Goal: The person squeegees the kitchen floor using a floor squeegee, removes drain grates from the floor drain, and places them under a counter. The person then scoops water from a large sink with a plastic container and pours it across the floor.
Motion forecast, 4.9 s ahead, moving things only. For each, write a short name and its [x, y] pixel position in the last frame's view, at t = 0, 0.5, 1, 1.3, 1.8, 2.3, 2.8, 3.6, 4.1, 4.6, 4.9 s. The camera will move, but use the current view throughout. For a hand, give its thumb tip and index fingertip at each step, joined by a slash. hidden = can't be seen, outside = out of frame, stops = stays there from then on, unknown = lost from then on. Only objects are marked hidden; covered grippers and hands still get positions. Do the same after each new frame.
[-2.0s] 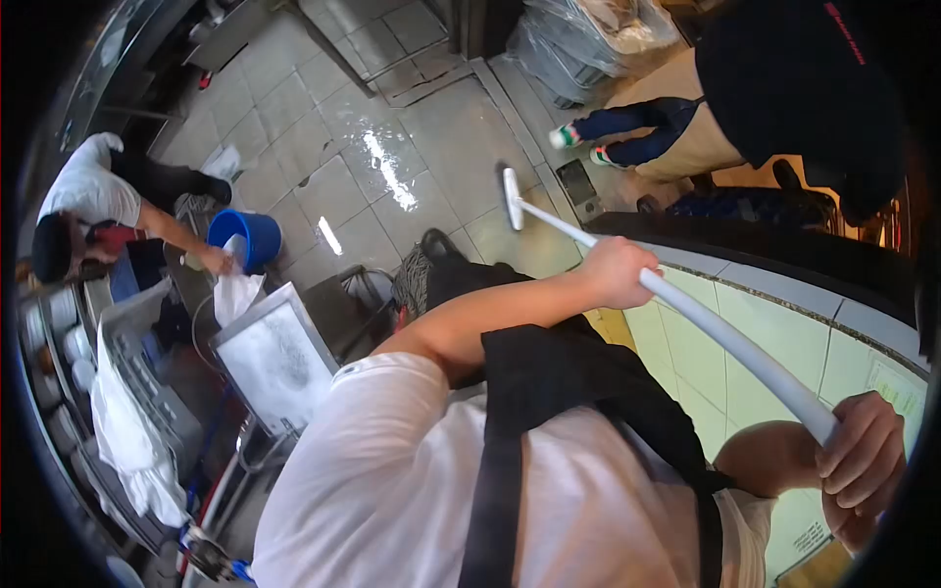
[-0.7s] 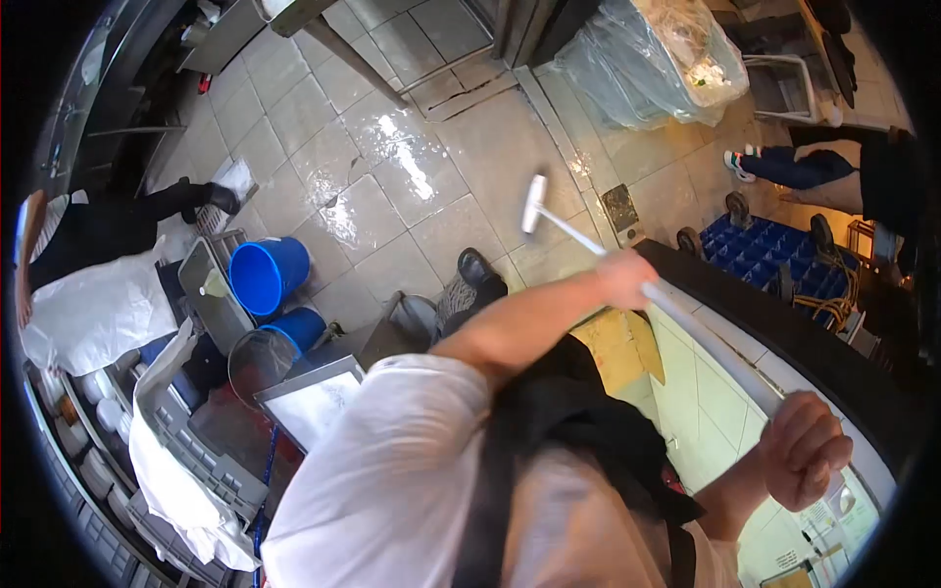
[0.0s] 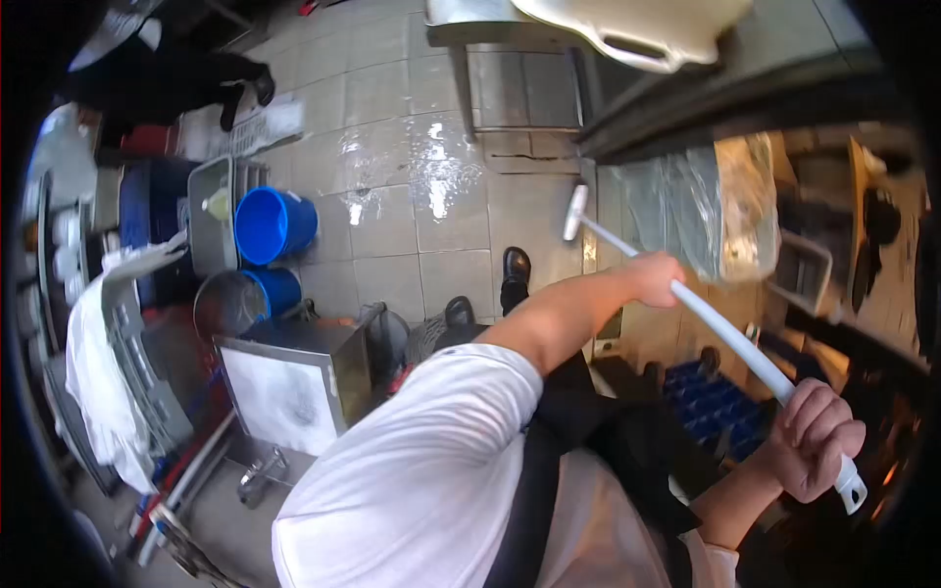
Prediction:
white long-handled floor broom: [679, 290] [485, 173] [245, 199] [210, 197] [177, 176] [196, 166] [204, 161] [178, 56] [183, 70] outside outside
left hand: [669, 294]/[670, 292] [513, 190]/[506, 190] [331, 166]/[329, 186] [304, 190]/[300, 196] [242, 152]/[241, 158] [261, 166]/[262, 166] [275, 161]/[277, 167] [265, 11]/[266, 15] [250, 82]/[255, 83] outside outside
right hand: [828, 449]/[814, 458] [744, 181]/[743, 222] unknown

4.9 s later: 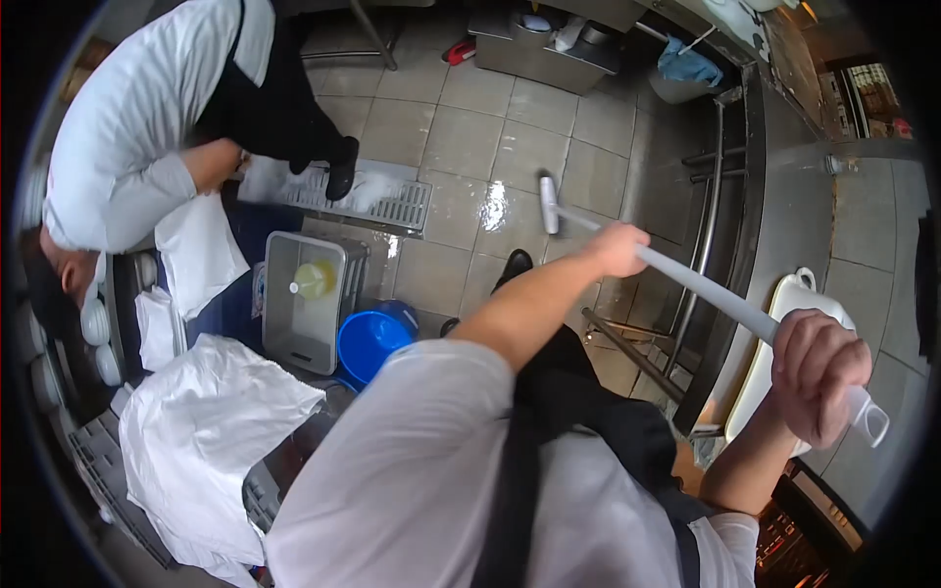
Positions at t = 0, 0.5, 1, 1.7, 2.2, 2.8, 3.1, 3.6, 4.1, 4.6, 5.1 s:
white long-handled floor broom: [647, 256] [623, 161] [582, 9] outside [524, 9] [592, 131] [565, 131] [440, 143] [428, 160] [333, 78] [245, 216]
left hand: [642, 262]/[639, 257] [603, 206]/[591, 203] [591, 76]/[580, 75] [548, 62]/[539, 62] [555, 64]/[548, 63] [583, 161]/[572, 163] [568, 164]/[559, 159] [488, 156]/[480, 153] [479, 171]/[461, 151] [405, 163]/[369, 111] [367, 197]/[346, 171]

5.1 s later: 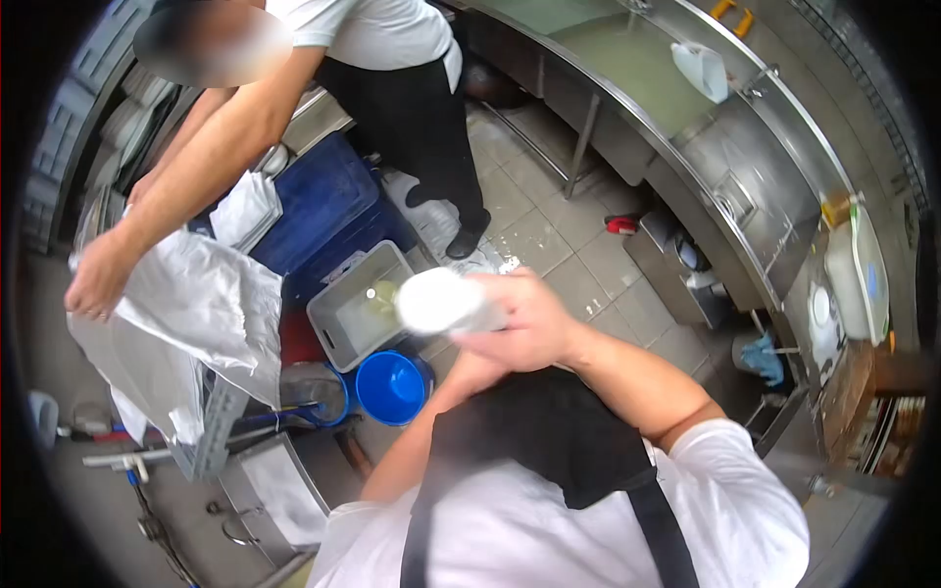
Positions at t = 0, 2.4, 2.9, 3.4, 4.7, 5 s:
white long-handled floor broom: [459, 312] hidden hidden [486, 430] [384, 346] [390, 346]
slotted metal drain grate: [478, 262] hidden hidden [489, 296] [478, 294] [487, 296]

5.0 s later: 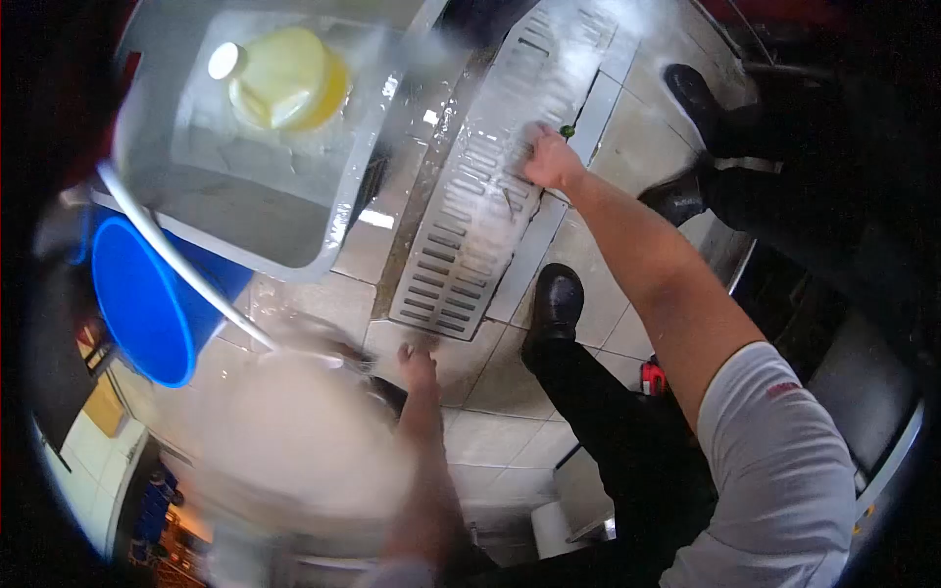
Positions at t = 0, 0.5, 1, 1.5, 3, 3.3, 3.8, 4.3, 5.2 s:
slotted metal drain grate: [463, 243] [469, 237] [469, 269] [461, 328] [389, 510] [405, 496] [571, 576] [653, 513] hidden
slotted metal drain grate: [547, 71] [547, 71] [547, 71] [546, 61] [557, 281] [529, 346] [547, 497] [618, 467] hidden
left hand: [423, 340]/[412, 337] [415, 312]/[414, 316] [412, 404]/[405, 389] [424, 479]/[412, 465] [383, 543]/[370, 518] [386, 523]/[379, 500] [584, 577]/[571, 558] [654, 527]/[626, 519] [640, 444]/[630, 408]
right hand: [521, 159]/[525, 127] [516, 166]/[522, 115] [535, 193]/[536, 166] [540, 116]/[538, 108] [590, 481]/[605, 439] [554, 495]/[570, 470] outside/[585, 574] [601, 562]/[612, 550] [682, 577]/[678, 562]

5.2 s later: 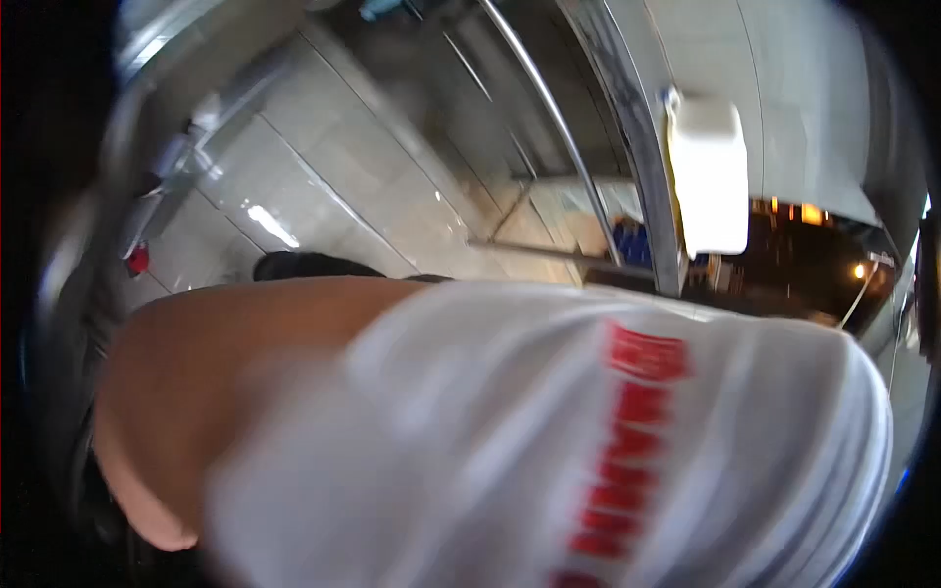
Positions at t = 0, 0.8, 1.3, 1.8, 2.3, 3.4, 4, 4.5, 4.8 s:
slotted metal drain grate: hidden hidden [437, 311] [483, 352] [361, 416] outside hidden hidden hidden
slotted metal drain grate: hidden hidden [443, 297] [477, 338] [347, 410] outside hidden hidden hidden
left hand: [234, 409]/[237, 412] [265, 367]/[263, 360] [428, 345]/[408, 346] [473, 374]/[460, 372] [399, 525]/[385, 505] outside unknown
right hand: [209, 422]/[204, 404] [367, 344]/[372, 350] [457, 324]/[436, 331] [511, 345]/[489, 340] [409, 344]/[368, 319] unknown

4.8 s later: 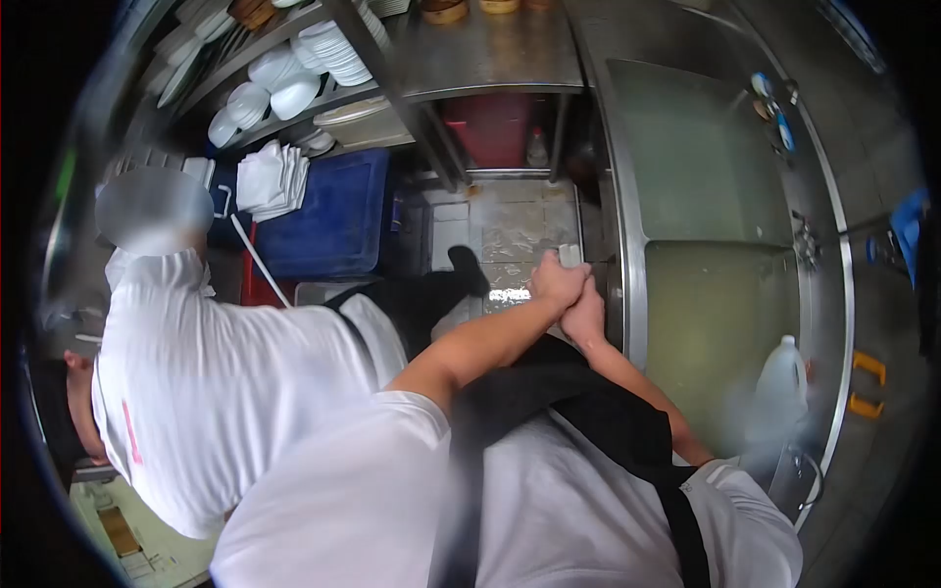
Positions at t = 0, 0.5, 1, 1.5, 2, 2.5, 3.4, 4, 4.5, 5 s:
slotted metal drain grate: [563, 259] [485, 150] [449, 123] [448, 131] [452, 133] [448, 134] hidden hidden hidden hidden
slotted metal drain grate: [573, 257] [496, 147] [456, 121] [453, 130] [460, 130] [453, 132] hidden hidden hidden hidden
left hand: [583, 266]/[557, 262] [510, 157]/[491, 162] [465, 127]/[451, 131] [439, 136]/[431, 144] [453, 145]/[460, 141] [450, 135]/[459, 133] [424, 84]/[425, 95] [394, 230]/[392, 229] [484, 510]/[484, 507] outside
right hand: [556, 289]/[576, 278] [497, 184]/[512, 168] [455, 148]/[469, 138] [445, 144]/[458, 135] [445, 138]/[455, 127] [435, 127]/[448, 113] [507, 172]/[506, 182] [437, 160]/[436, 179] [463, 256]/[471, 255] [443, 390]/[443, 382]

